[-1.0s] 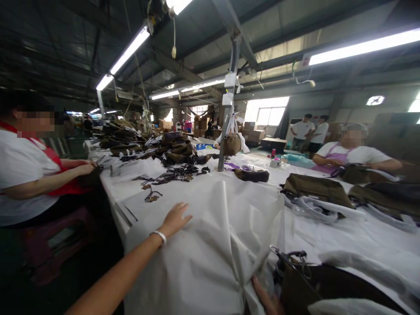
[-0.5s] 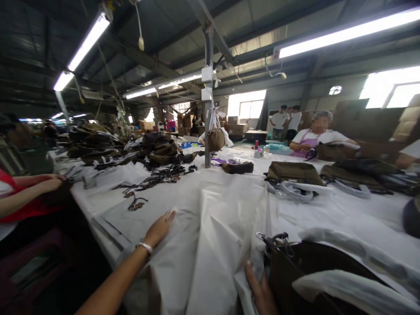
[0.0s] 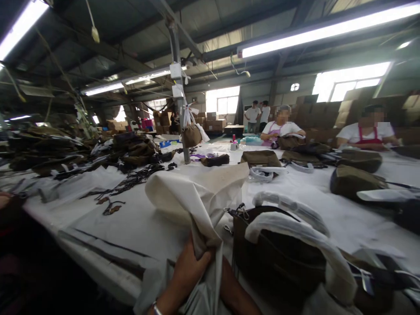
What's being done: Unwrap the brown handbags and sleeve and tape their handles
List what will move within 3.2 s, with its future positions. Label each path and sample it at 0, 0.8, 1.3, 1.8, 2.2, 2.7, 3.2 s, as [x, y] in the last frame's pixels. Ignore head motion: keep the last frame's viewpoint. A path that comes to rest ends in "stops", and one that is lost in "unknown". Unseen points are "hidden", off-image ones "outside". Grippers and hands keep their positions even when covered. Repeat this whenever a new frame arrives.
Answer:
large white paper sheet: [194, 223] hidden hidden [150, 237] [151, 234] [156, 231] [180, 196]

